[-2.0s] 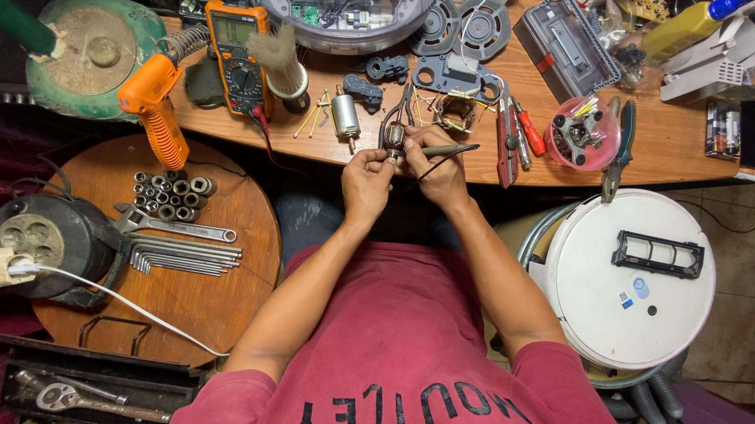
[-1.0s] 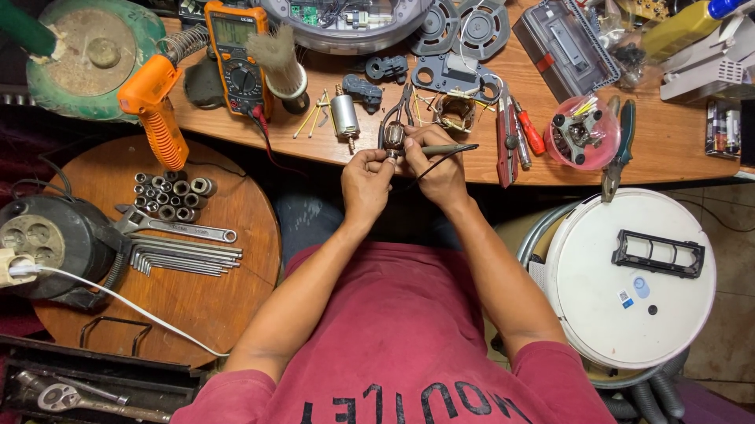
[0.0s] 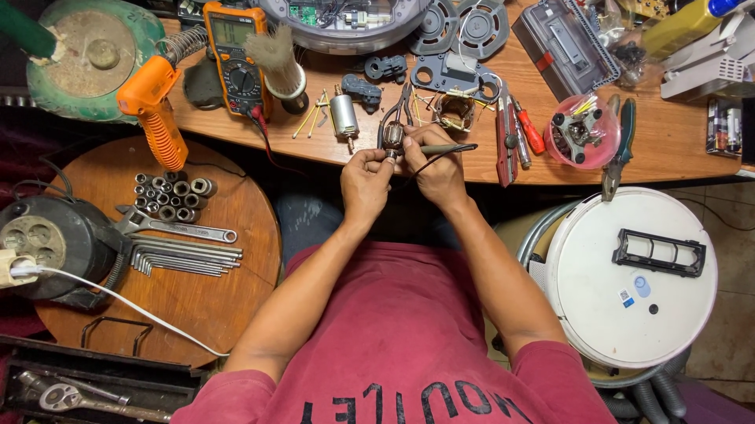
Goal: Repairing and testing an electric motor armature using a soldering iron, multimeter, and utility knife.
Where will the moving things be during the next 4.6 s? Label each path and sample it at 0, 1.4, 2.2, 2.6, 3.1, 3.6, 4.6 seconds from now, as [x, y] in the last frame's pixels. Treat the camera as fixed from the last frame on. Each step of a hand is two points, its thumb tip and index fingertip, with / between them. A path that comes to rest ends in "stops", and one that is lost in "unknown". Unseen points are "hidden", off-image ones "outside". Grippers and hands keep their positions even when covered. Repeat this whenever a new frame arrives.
grey-green pen probe with black cord: [439, 148] [496, 171] [500, 146] [492, 183] [440, 193] stops
red utility knife: [505, 138] [506, 128] [507, 129] [489, 150] [428, 172] stops
right hand: [404, 136]/[407, 153] [494, 163]/[499, 144] [500, 145]/[516, 134] [481, 168]/[494, 153] [430, 177]/[424, 164] stops

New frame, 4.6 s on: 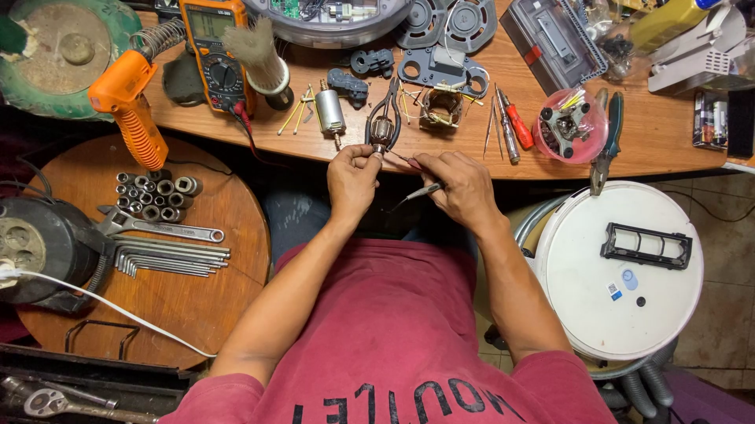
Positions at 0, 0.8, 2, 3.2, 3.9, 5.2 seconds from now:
grey-green pen probe with black cord: [432, 187] [433, 188] [434, 186] [502, 137] [432, 157] [431, 152]
red utility knife: [419, 166] [419, 169] [421, 165] [492, 122] [480, 132] [480, 132]
right hand: [422, 174]/[417, 164] [421, 173]/[417, 164] [423, 172]/[419, 161] [503, 118]/[512, 108] [402, 149]/[401, 140] [398, 146]/[395, 144]

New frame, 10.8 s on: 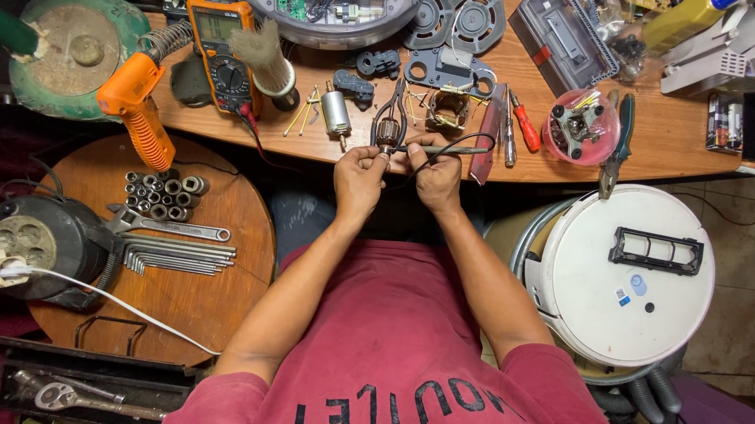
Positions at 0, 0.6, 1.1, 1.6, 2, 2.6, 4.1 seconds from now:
grey-green pen probe with black cord: [440, 150] [440, 150] [440, 149] [440, 149] [440, 150] [439, 151] [408, 171]
right hand: [413, 144]/[408, 142] [408, 145]/[403, 144] [408, 145]/[403, 144] [408, 145]/[404, 144] [409, 145]/[404, 145] [407, 145]/[404, 144] [385, 155]/[388, 135]

